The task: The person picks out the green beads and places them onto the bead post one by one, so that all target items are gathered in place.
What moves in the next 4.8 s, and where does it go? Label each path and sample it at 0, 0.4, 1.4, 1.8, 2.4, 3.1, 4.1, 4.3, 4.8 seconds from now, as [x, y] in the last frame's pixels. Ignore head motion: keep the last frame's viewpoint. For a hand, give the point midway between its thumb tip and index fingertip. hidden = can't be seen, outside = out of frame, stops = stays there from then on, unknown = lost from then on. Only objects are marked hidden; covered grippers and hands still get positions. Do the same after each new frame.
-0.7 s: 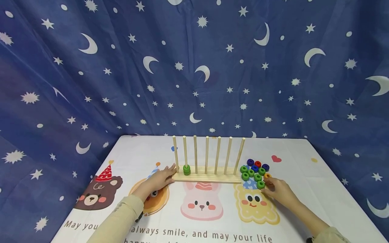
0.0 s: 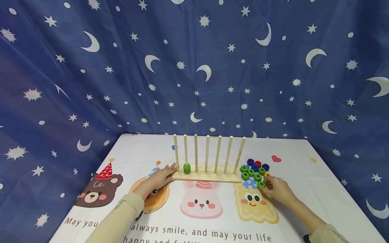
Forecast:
green bead: [261, 186] [262, 186] [257, 186] [251, 184] [243, 169] [234, 154] [216, 139] [212, 137] [202, 136]
right hand: [261, 187] [262, 188] [257, 189] [250, 185] [244, 171] [234, 156] [215, 141] [212, 138] [202, 137]

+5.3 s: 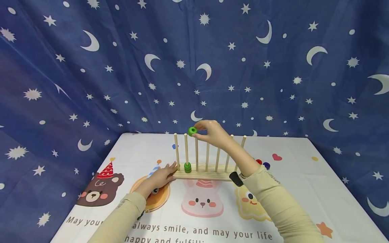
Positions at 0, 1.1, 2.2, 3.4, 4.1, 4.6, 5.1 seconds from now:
green bead: [192, 131] [187, 162] stops
right hand: [192, 133] [186, 134] [189, 132] [204, 155] [218, 166] [232, 173] [247, 175]

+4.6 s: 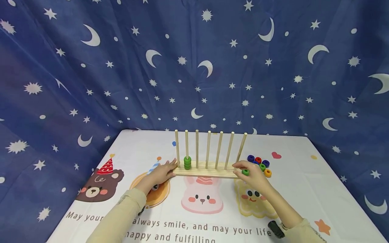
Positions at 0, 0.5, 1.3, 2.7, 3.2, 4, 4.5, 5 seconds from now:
right hand: [233, 170] [248, 173] [262, 170] [262, 168] [262, 168] [262, 167] [261, 165] [255, 165]

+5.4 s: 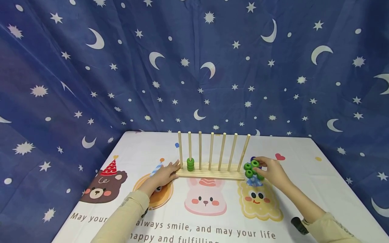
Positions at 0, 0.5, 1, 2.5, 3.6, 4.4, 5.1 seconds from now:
green bead: [255, 164] [244, 162] [231, 156] [201, 129] [190, 127] [189, 137] [190, 158]
right hand: [253, 165] [243, 163] [231, 158] [201, 130] [189, 127] [188, 129] [199, 127]

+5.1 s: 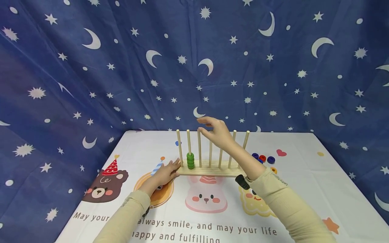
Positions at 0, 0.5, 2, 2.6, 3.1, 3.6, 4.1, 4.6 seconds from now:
right hand: [197, 125] [203, 128] [249, 149] [258, 153] [261, 160] [260, 165] [259, 168] [259, 170]

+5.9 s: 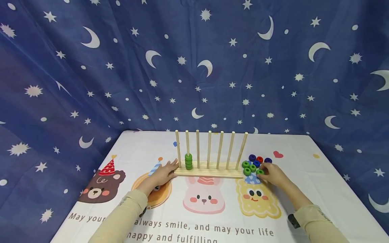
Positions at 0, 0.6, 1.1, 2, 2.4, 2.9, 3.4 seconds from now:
green bead: [260, 172] [260, 172] [261, 170] [251, 168] [238, 165] [226, 159] [214, 153]
right hand: [258, 173] [258, 173] [260, 173] [247, 170] [235, 165] [223, 159] [212, 154]

